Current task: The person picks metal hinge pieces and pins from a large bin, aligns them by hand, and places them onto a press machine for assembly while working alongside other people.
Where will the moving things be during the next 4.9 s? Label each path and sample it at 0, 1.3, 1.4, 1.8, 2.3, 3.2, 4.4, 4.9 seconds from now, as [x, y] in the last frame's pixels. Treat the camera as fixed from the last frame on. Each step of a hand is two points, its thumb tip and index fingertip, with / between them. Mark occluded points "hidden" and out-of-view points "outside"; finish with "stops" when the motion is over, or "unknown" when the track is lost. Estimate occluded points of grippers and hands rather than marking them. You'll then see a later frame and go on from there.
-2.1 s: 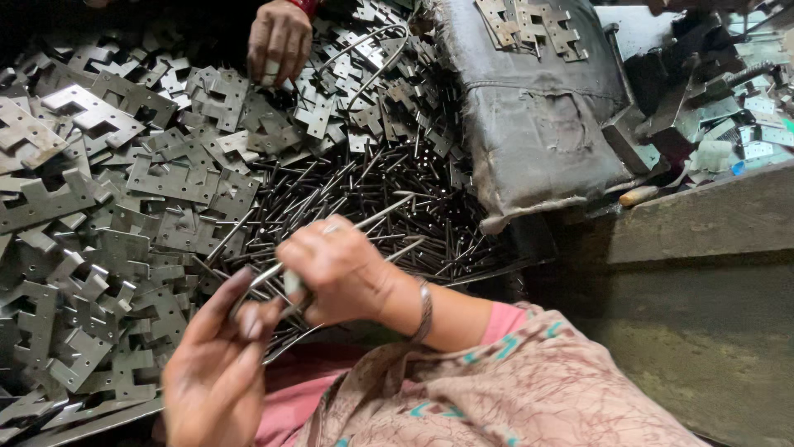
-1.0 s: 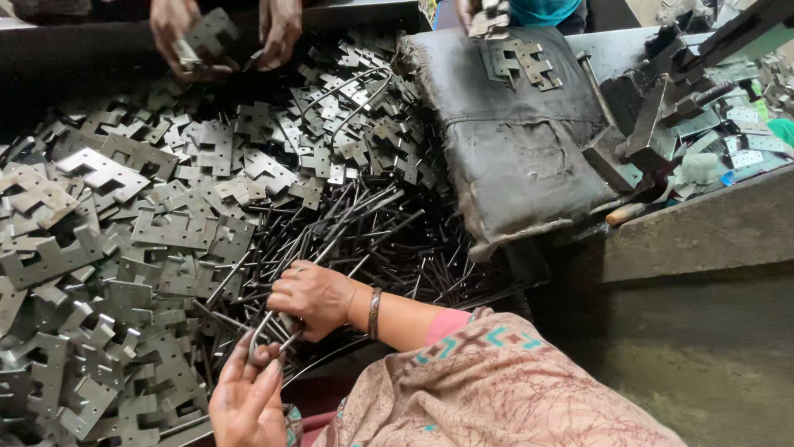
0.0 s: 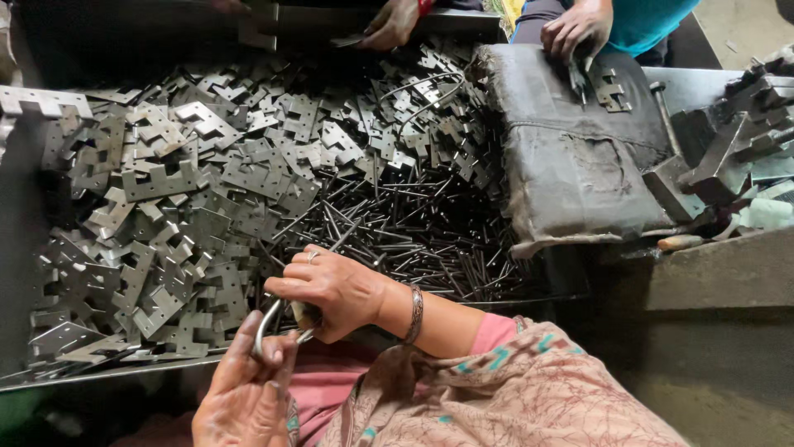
U-shaped metal tongs: [301, 283] [426, 240] [449, 215] [486, 127] [483, 123] [453, 229] [453, 239] [519, 220]
left hand: [273, 383]/[256, 324] [454, 368]/[481, 334] [387, 326]/[411, 279] [324, 297]/[310, 263] [321, 295]/[309, 271] [328, 292]/[313, 263] [333, 295]/[326, 269] [333, 294]/[324, 266]
right hand: [312, 320]/[266, 289] [437, 270]/[414, 249] [453, 223]/[446, 218] [483, 144]/[503, 134] [489, 143]/[501, 142] [481, 277]/[508, 229] [481, 289]/[482, 272] [517, 239]/[543, 244]

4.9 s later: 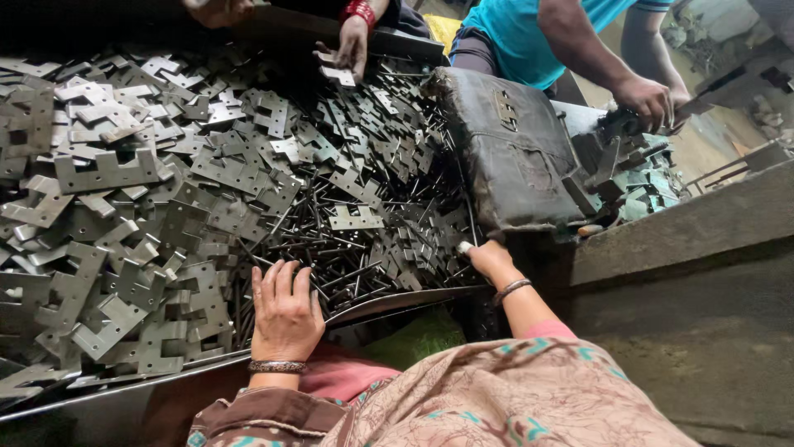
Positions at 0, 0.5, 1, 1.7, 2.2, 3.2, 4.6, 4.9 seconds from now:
U-shaped metal tongs: [469, 223] [449, 243] [433, 234] [376, 236] [376, 236] [392, 239] hidden [190, 254]
left hand: [314, 295]/[306, 266] [321, 290]/[312, 268] [314, 292]/[308, 268] [301, 295]/[292, 274] [299, 296]/[290, 275] [223, 330]/[217, 306] [218, 296]/[179, 267] [173, 306]/[132, 291]
right hand: [461, 243]/[479, 248] [472, 293]/[481, 291] [475, 294]/[475, 238] [433, 167]/[444, 161] [418, 186]/[427, 168] [415, 279]/[415, 225] [226, 241]/[187, 188] [268, 270]/[224, 224]

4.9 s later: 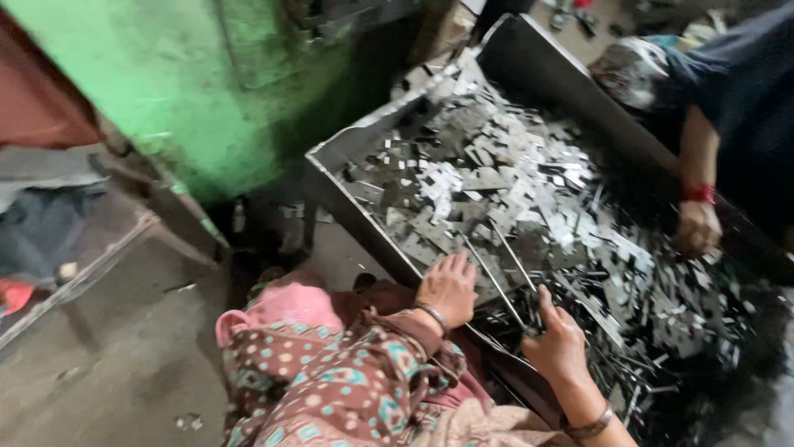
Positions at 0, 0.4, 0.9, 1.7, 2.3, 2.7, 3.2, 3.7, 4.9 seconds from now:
U-shaped metal tongs: [506, 279] [540, 322] [525, 269] [420, 191] stops
large notched hinge leaf: hidden hidden hidden [501, 332] [562, 297] [580, 283] [546, 271] [560, 366] outside
small notched hinge leaf: hidden hidden hidden hidden hidden [641, 385] [657, 388] [565, 373] outside
left hand: [475, 296]/[470, 269] [477, 309]/[485, 280] [480, 321]/[489, 290] [491, 345]/[504, 314] [539, 315]/[542, 299] [547, 277]/[570, 276] [543, 293]/[543, 286] [529, 325]/[547, 336] [542, 286]/[549, 269]
right hand: [533, 334]/[543, 284] [583, 412]/[587, 344] [552, 340]/[572, 297] [595, 393]/[615, 356] [588, 340]/[622, 325] [636, 384]/[638, 376] [683, 394]/[692, 381] [557, 392]/[579, 352] [633, 408]/[637, 389]

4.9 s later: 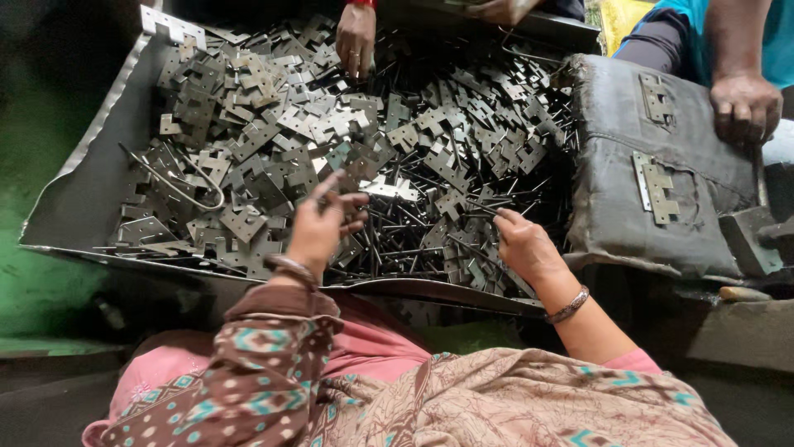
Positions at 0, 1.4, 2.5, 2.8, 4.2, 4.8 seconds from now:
large notched hinge leaf: [335, 196] [348, 215] [650, 186] stops
small notched hinge leaf: [478, 211] [476, 224] [662, 189] stops
large notched hinge leaf: hidden hidden [320, 208] [387, 227] [725, 178] [682, 198]
small notched hinge leaf: hidden hidden [455, 209] [469, 202] [730, 183] [695, 202]
left hand: [339, 195]/[342, 172] [368, 225]/[336, 203] [315, 212]/[306, 171] [380, 229]/[383, 229] [324, 251]/[326, 233] [322, 218]/[312, 182]
right hand: [497, 233]/[492, 216] [499, 247]/[494, 211] [458, 211]/[454, 191] [501, 207]/[504, 192] [716, 208]/[733, 182] [467, 223]/[467, 184]

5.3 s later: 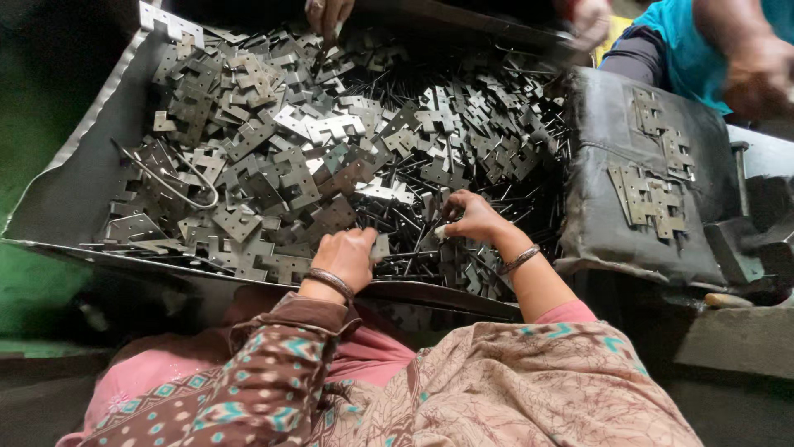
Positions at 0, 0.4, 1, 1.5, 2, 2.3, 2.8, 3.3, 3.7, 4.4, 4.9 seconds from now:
large notched hinge leaf: [376, 248] [343, 260] [315, 257] [319, 262] [368, 277] [368, 251] [676, 189] [709, 215] [689, 221] stops
small notched hinge leaf: [444, 214] [450, 221] [465, 232] [467, 241] [408, 227] [376, 255] [682, 196] [717, 221] [698, 225] stops
large notched hinge leaf: hidden hidden hidden hidden hidden hidden [348, 228] [357, 221] [347, 231] [345, 218] [314, 221]
small notched hinge leaf: hidden hidden hidden hidden hidden hidden hidden hidden hidden [495, 208] [438, 233]
left hand: [374, 257]/[370, 242] [332, 263]/[334, 263] [325, 235]/[321, 227] [327, 241]/[337, 232] [359, 253]/[382, 232] [390, 249]/[391, 238] [330, 248]/[325, 205] [346, 232]/[345, 221] [356, 243]/[354, 233] [363, 224]/[348, 222] [346, 213]/[349, 209]
right hand: [441, 236]/[448, 216] [452, 235]/[446, 204] [477, 237]/[475, 227] [479, 246]/[480, 225] [438, 251]/[428, 227] [401, 273]/[394, 241] [677, 201]/[689, 179] [669, 202]/[677, 185] [490, 230]/[479, 198] [515, 220]/[520, 211] [449, 256]/[442, 232]

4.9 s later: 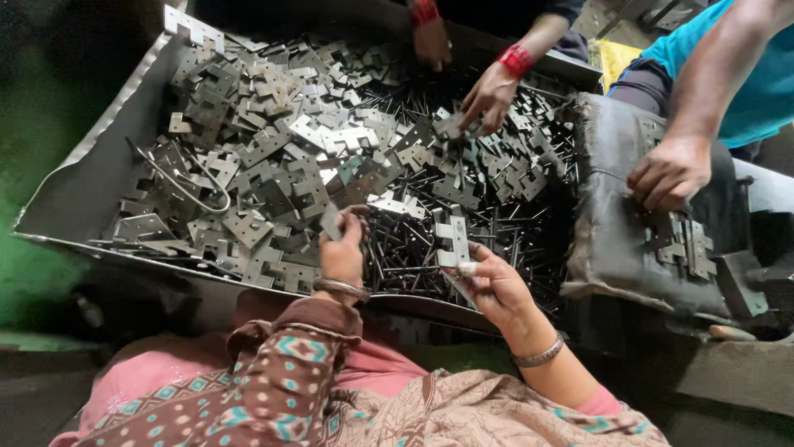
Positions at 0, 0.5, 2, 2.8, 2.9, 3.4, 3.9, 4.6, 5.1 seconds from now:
large notched hinge leaf: [335, 222] [425, 247] [647, 229] stops
small notched hinge leaf: [453, 242] [437, 252] [656, 233] stops
large notched hinge leaf: hidden hidden [393, 267] [382, 257] [386, 244] [424, 280] [643, 217] [680, 241] [680, 241]
small notched hinge leaf: hidden hidden hidden [515, 229] [517, 226] [432, 284] [648, 222] [691, 246] [691, 246]
left hand: [365, 217]/[368, 213] [440, 267]/[432, 246] [365, 238]/[377, 239] [375, 250]/[384, 247] [385, 242]/[391, 239] [402, 243]/[430, 244] [407, 289]/[414, 264] [388, 273]/[389, 272] [327, 230]/[321, 188]
right hand: [465, 266]/[458, 242] [445, 275]/[443, 237] [479, 297]/[457, 257] [536, 250]/[537, 242] [532, 259]/[534, 226] [431, 305]/[433, 261] [645, 241]/[669, 216] [521, 296]/[510, 261] [520, 286]/[526, 259]

